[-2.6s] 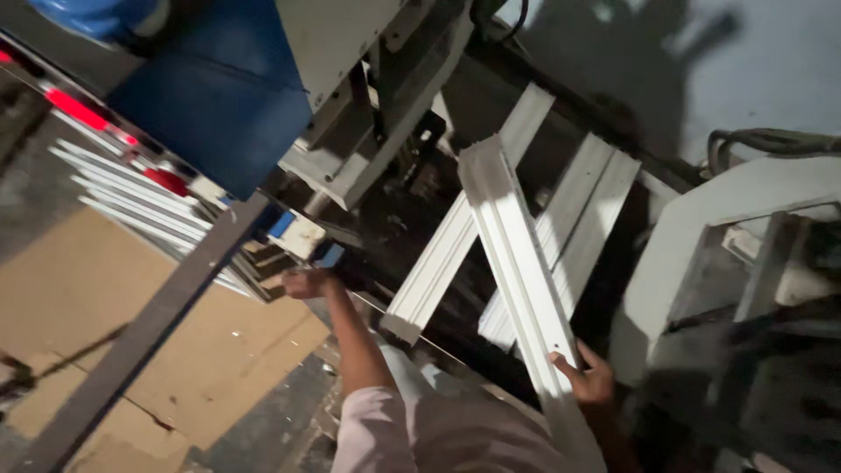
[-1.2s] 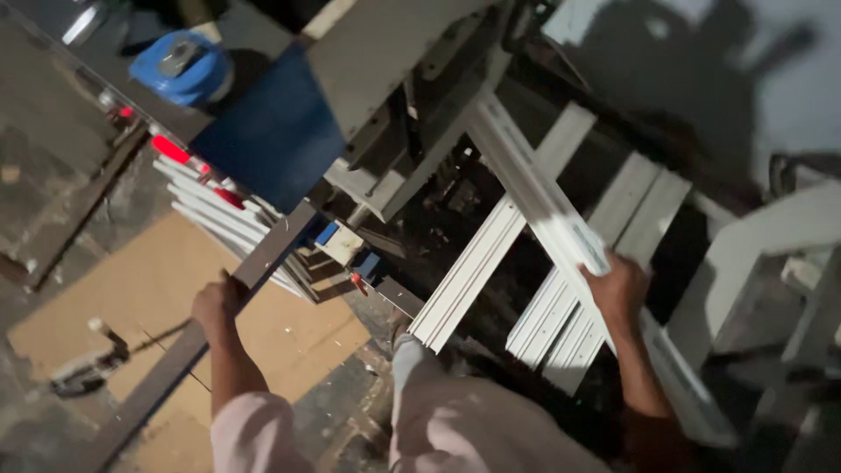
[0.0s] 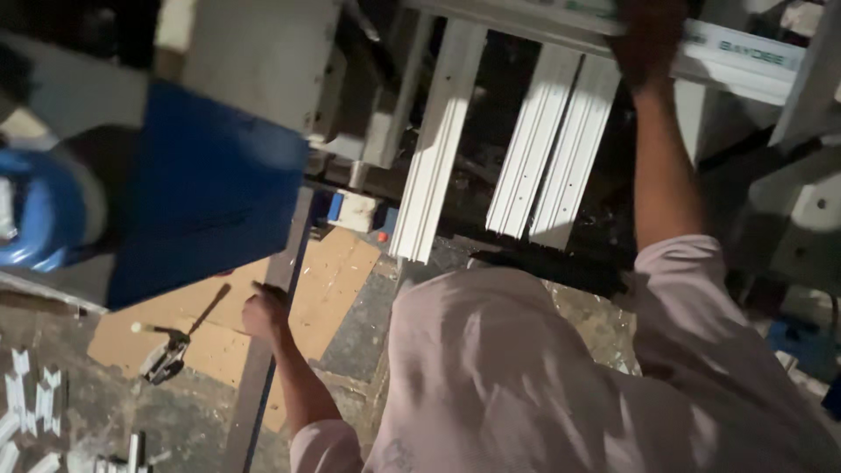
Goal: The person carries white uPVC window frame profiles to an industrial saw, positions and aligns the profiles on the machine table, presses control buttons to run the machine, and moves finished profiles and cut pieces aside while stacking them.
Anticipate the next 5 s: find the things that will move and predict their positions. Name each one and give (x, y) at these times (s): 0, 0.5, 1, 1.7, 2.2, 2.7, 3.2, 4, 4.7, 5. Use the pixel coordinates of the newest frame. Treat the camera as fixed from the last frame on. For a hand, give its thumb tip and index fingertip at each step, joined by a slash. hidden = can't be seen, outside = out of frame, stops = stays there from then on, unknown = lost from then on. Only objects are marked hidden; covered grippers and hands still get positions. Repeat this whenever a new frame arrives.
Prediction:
white uPVC profile: (438, 138) (438, 138) (438, 138) (503, 77) (506, 64) (501, 104) (487, 291) (534, 445) outside outside
left hand: (246, 270)/(263, 297) (274, 280)/(287, 301) (286, 285)/(303, 304) (301, 287)/(296, 304) (301, 301)/(293, 317) (299, 288)/(297, 306) (312, 275)/(301, 278) (523, 381)/(536, 369) outside outside

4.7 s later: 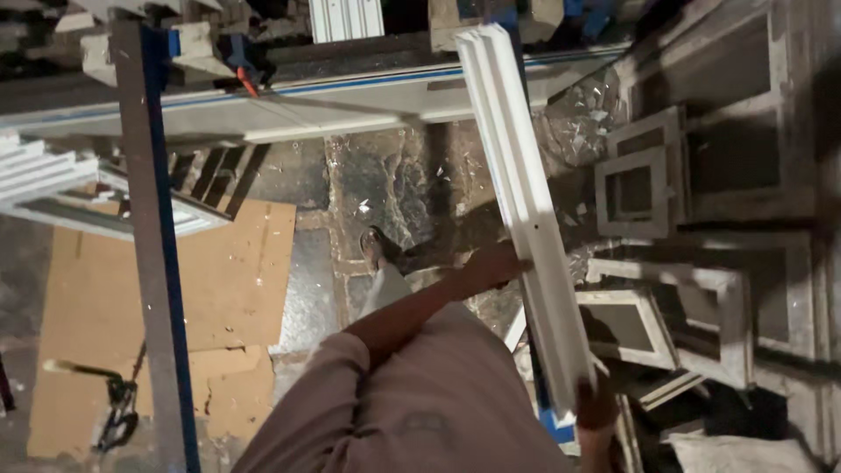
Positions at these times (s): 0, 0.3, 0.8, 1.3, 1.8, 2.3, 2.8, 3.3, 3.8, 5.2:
white uPVC profile: (532, 230) (531, 223) (478, 149) outside stops
left hand: (535, 262)/(522, 265) (542, 262)/(522, 269) (345, 213)/(346, 202) (180, 148)/(167, 165) (141, 130)/(145, 154) (135, 124)/(138, 150) (138, 142)/(144, 160) (155, 153)/(161, 179) (148, 142)/(157, 167) (101, 126)/(115, 154)
right hand: (581, 371)/(592, 358) (571, 366)/(583, 341) (529, 196)/(567, 172) (380, 90)/(390, 64) outside outside outside outside outside (358, 106)/(358, 103)

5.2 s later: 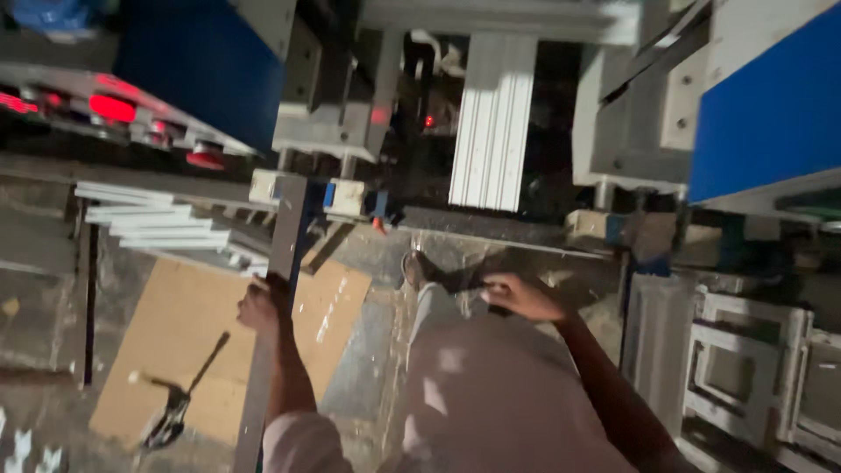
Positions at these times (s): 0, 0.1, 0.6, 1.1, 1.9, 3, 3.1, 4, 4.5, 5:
right hand: (480, 294)/(478, 279) (450, 285)/(444, 280) (401, 280)/(400, 282) (420, 263)/(418, 268) (410, 280)/(412, 286) (385, 250)/(376, 255) (380, 244)/(367, 247) (380, 172)/(340, 199) (378, 184)/(349, 202) (382, 190)/(357, 208)

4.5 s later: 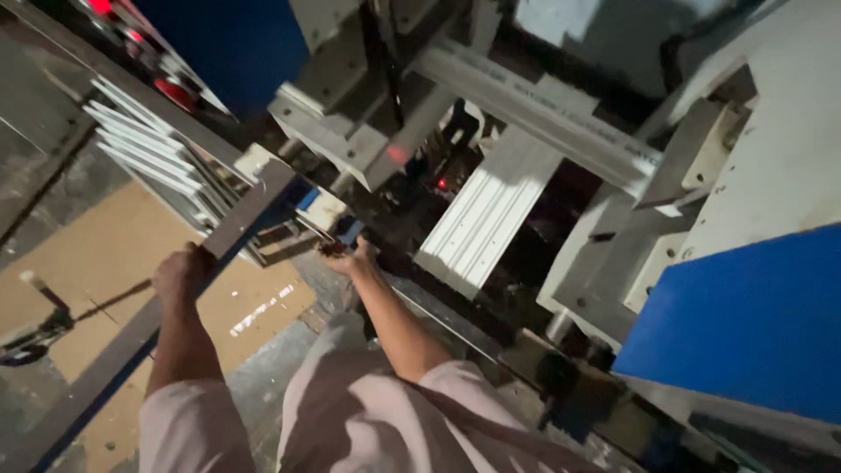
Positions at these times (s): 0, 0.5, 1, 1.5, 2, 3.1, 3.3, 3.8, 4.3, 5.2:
white uPVC profile: (493, 177) (493, 177) (493, 177) (498, 177) (481, 168) (265, 304) (236, 282) (224, 260) (210, 220) (264, 193)
left hand: (214, 241)/(202, 245) (208, 243)/(197, 256) (217, 252)/(209, 258) (472, 228)/(453, 226) (440, 220)/(454, 197) (102, 389)/(159, 405) (89, 372)/(159, 385) (144, 362)/(183, 341) (164, 269)/(190, 239) (228, 256)/(224, 224)
right hand: (360, 217)/(322, 219) (362, 224)/(328, 229) (358, 242)/(333, 260) (487, 266)/(500, 276) (489, 247)/(499, 259) (318, 277)/(314, 278) (277, 248)/(286, 248) (273, 205)/(288, 201) (230, 152)/(296, 139) (545, 454)/(597, 464)

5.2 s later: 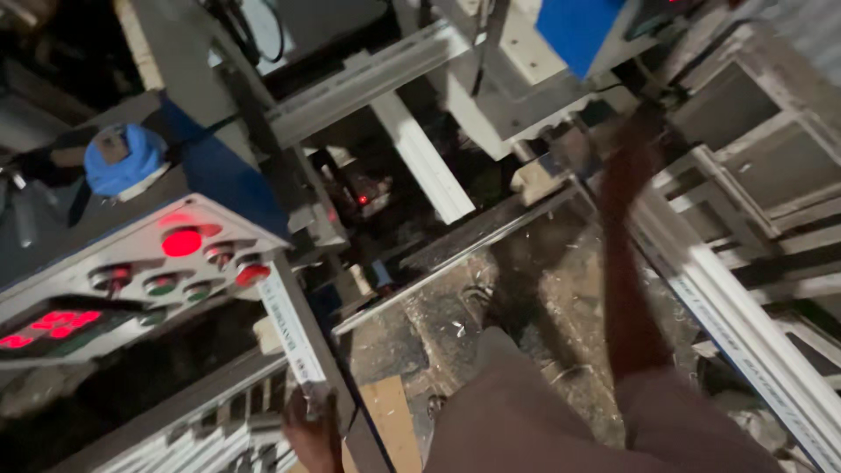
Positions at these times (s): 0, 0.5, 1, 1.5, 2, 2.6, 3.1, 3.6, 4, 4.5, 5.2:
white uPVC profile: (292, 335) (288, 328) (288, 328) (288, 328) (289, 348) (298, 343) (302, 357) (306, 324) (303, 323) (311, 312) (315, 304)
left hand: (333, 392)/(300, 385) (259, 302)/(192, 309) (244, 278)/(170, 305) (190, 322)/(141, 335) (340, 382)/(283, 385) (327, 413)/(283, 392) (339, 397)/(286, 387) (340, 370)/(307, 361) (339, 368)/(300, 355) (330, 357)/(295, 353) (332, 350)/(298, 346)

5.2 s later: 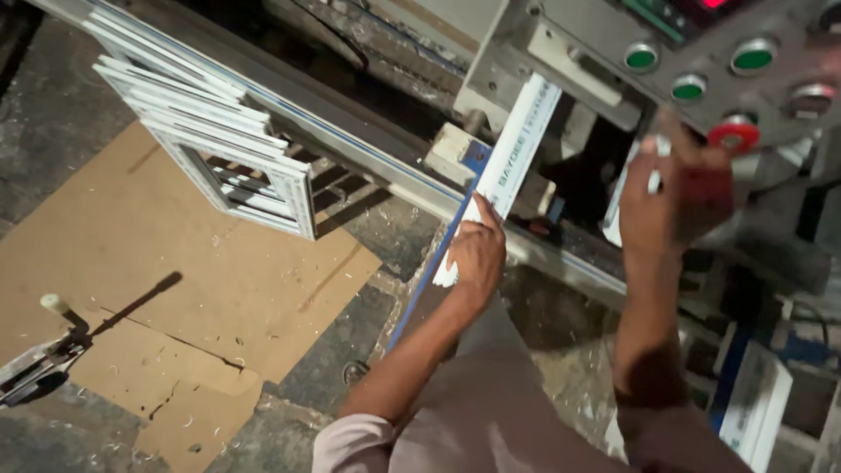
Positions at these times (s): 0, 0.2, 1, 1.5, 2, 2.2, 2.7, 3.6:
white uPVC profile: (756, 407) (756, 407) (756, 407) (756, 407) (756, 407) (756, 407) outside (561, 437)
white uPVC profile: (499, 180) (498, 180) (490, 189) (467, 211) (513, 200) (508, 219) stops
white uPVC profile: (628, 191) (628, 191) (654, 159) (663, 154) (644, 241) (631, 311) (611, 391) (454, 470)
left hand: (484, 226)/(470, 193) (484, 221)/(470, 190) (445, 253)/(438, 200) (421, 252)/(417, 205) (485, 260)/(487, 229) (583, 295)/(560, 265) (619, 343)/(624, 350) (500, 461)/(518, 434)
right hand: (636, 150)/(642, 149) (603, 203)/(598, 209) (603, 219)/(637, 215) (621, 202)/(626, 201) (634, 293)/(620, 285) (627, 404)/(607, 389) outside (582, 459)/(575, 424)

